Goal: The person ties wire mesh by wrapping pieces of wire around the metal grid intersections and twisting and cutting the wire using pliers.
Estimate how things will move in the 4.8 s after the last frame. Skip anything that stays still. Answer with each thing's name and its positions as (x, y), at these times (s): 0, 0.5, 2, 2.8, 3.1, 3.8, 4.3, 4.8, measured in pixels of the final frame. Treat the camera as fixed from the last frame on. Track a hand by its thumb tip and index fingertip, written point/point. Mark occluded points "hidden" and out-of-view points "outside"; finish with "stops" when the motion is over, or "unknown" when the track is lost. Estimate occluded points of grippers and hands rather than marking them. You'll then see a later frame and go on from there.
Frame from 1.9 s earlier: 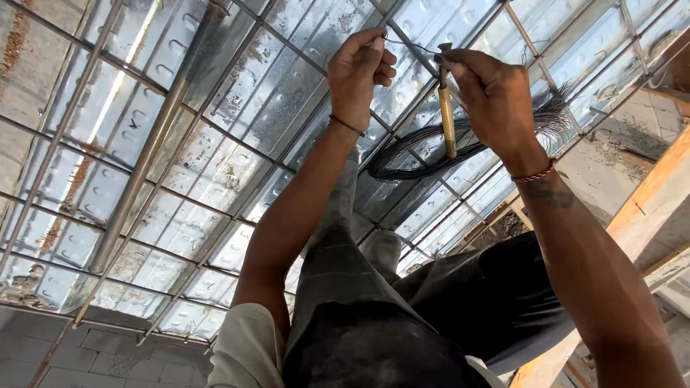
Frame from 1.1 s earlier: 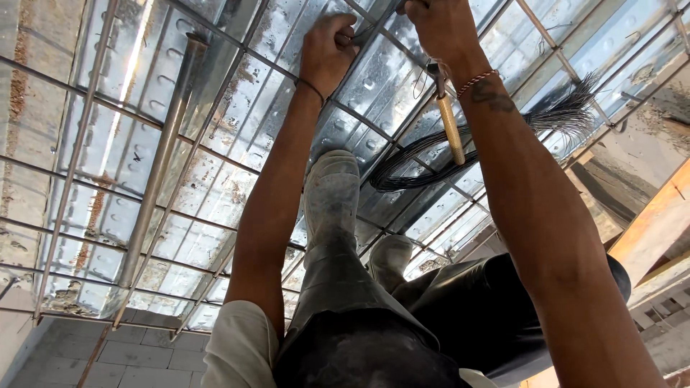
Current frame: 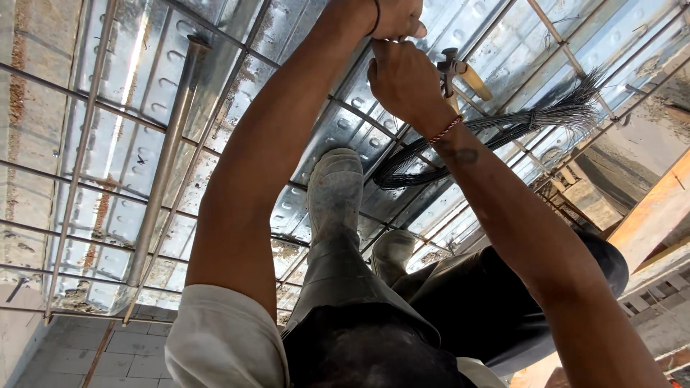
yellow-handled pliers: (458, 79) (458, 79) (458, 79) outside outside outside outside outside
short piece of tie wire: (395, 40) (388, 30) (372, 1) outside outside outside outside (306, 8)
left hand: (426, 16)/(409, 12) (379, 63)/(368, 42) (360, 16)/outside outside (397, 15)/outside (441, 14)/outside (441, 45)/(448, 5) outside
right hand: (374, 61)/(378, 57) (356, 12)/(370, 10) (370, 31)/(401, 43) outside outside outside outside (443, 24)/outside

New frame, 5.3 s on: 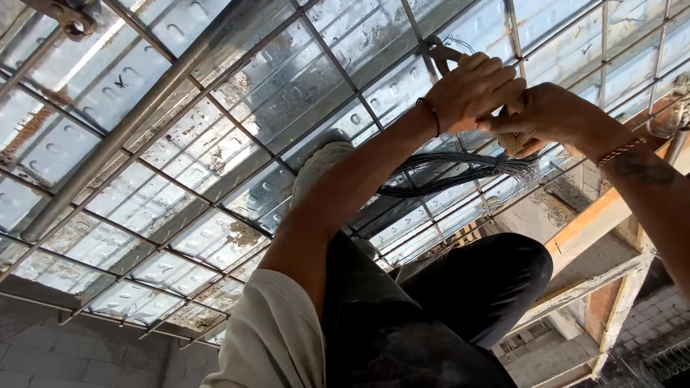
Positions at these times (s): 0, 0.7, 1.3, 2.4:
yellow-handled pliers: (485, 92) (478, 108) (464, 96) (476, 92)
short piece of tie wire: (447, 41) (431, 49) hidden hidden
left hand: (511, 98)/(526, 74) (494, 96)/(506, 86) (431, 54)/(414, 22) (451, 69)/(448, 69)
right hand: (488, 134)/(507, 122) (496, 104)/(483, 121) (459, 139)/(451, 129) (451, 93)/(478, 51)

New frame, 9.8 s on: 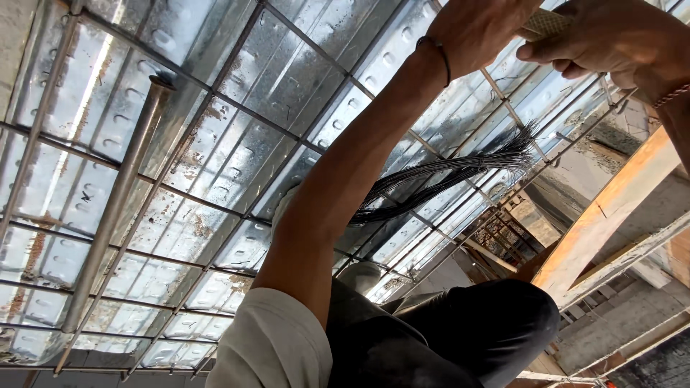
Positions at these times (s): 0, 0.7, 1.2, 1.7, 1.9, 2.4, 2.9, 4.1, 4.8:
yellow-handled pliers: (542, 24) (586, 185) (527, 150) (469, 117) (446, 105) stops
bundle of black tie wire: (444, 178) (444, 178) (444, 178) (455, 173) (454, 162) (451, 155) (451, 160) (441, 155) (455, 160)
right hand: (525, 54)/(544, 34) (581, 223)/(555, 212) unknown

